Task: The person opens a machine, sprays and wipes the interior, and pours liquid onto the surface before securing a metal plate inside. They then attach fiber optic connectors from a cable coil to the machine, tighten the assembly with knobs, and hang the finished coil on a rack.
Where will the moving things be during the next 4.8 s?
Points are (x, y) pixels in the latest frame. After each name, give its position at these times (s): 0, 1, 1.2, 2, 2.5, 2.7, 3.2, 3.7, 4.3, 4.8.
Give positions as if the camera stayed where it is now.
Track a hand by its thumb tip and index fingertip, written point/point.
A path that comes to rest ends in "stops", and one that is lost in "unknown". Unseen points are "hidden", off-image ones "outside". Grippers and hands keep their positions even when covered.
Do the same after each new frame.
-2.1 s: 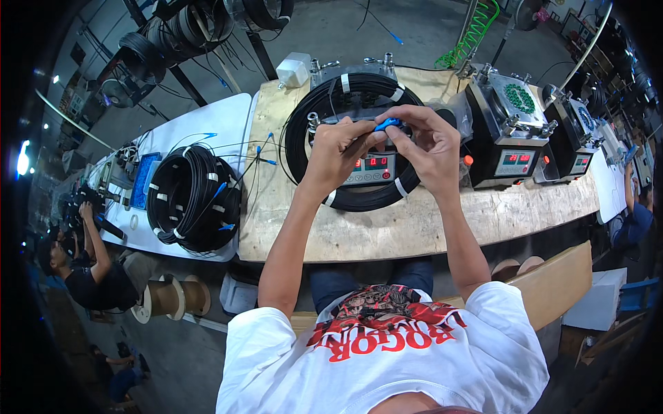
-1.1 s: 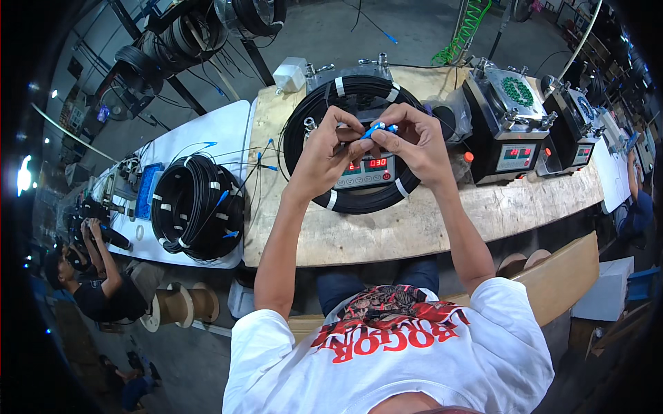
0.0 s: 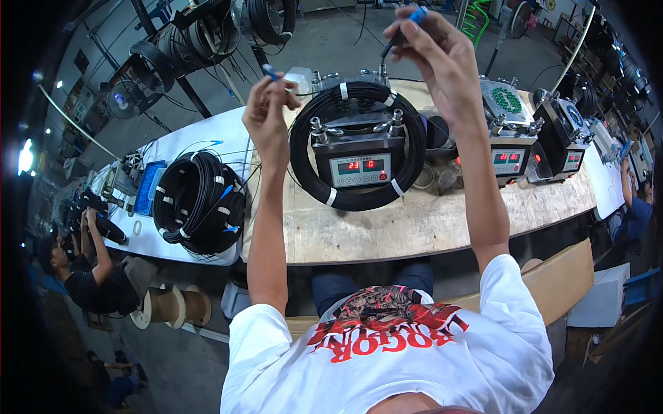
blue fiber optic connector: (270, 72) (315, 81) (318, 80) (332, 76) hidden hidden hidden (344, 81) stops
blue fiber optic connector: (416, 16) (356, 74) (358, 79) hidden hidden hidden hidden (359, 79) stops
metal clamp knob with lever: (382, 72) hidden hidden hidden hidden (364, 83) (368, 76) (376, 76) (386, 77) (393, 76)
left hand: (282, 86)/(288, 77) (320, 74)/(318, 71) (326, 76)/(325, 77) (329, 77)/(328, 75) (337, 82)/(342, 80) (339, 82)/(343, 83) (346, 81)/(351, 81) (345, 79)/(348, 80) (338, 86)/(352, 80) (343, 82)/(355, 79)
right hand: (411, 24)/(399, 18) (366, 76)/(364, 73) (368, 82)/(365, 79) (365, 80)/(359, 78) (369, 85)/(363, 81) (369, 86)/(367, 81) (370, 79)/(370, 77) (359, 72)/(378, 80) (390, 63)/(390, 67) (382, 65)/(387, 64)

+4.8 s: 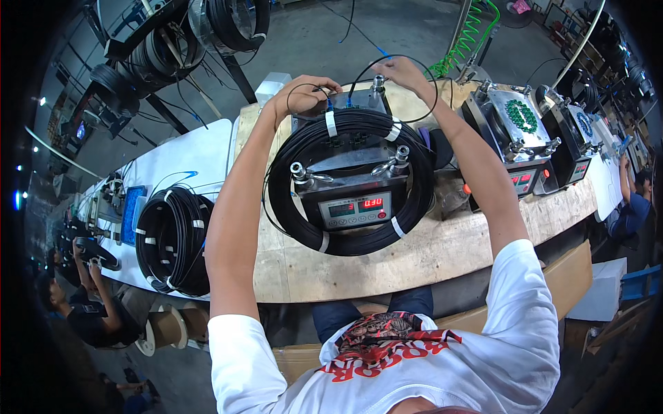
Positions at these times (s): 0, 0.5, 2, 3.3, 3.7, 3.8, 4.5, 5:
left hand: (320, 100)/(335, 94) (325, 96)/(330, 92) (273, 92)/(275, 93) (282, 187)/(273, 185) stops
right hand: (366, 71)/(371, 68) (373, 75)/(366, 69) (413, 130)/(413, 117) unknown

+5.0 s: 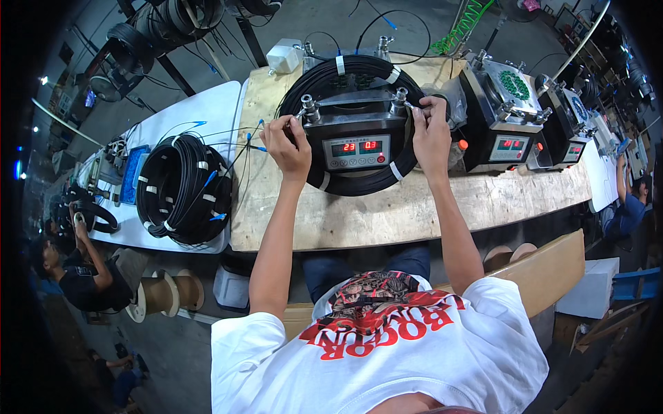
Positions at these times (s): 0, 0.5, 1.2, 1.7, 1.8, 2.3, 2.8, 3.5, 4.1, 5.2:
left hand: (294, 119)/(291, 118) (296, 117)/(292, 116) (295, 115)/(292, 114) (295, 113)/(291, 117) (293, 112)/(288, 116) (294, 113)/(286, 118) (288, 46)/(300, 52) (300, 50)/(307, 54) (305, 44)/(297, 38) (310, 58)/(309, 47)
right hand: (418, 110)/(424, 107) (394, 142)/(404, 127) (376, 157)/(382, 150) (400, 127)/(410, 119) (410, 115)/(419, 108) (415, 106)/(420, 110) (404, 37)/(400, 40) (392, 44)/(388, 42) (393, 33)/(384, 38) (384, 41)/(384, 29)

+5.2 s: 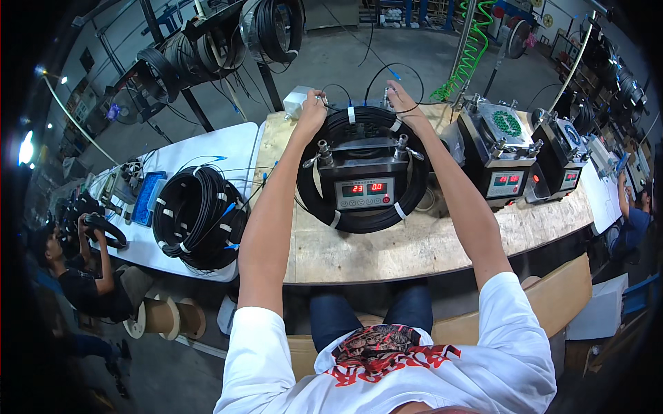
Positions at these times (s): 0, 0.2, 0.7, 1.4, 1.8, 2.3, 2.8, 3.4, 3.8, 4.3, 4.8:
left hand: (323, 106)/(323, 95) (322, 106)/(322, 91) (324, 109)/(325, 89) (326, 111)/(328, 88) (327, 111)/(331, 86) (325, 111)/(329, 89) (324, 110)/(323, 82) (324, 111)/(322, 81) (324, 110)/(325, 87) stops

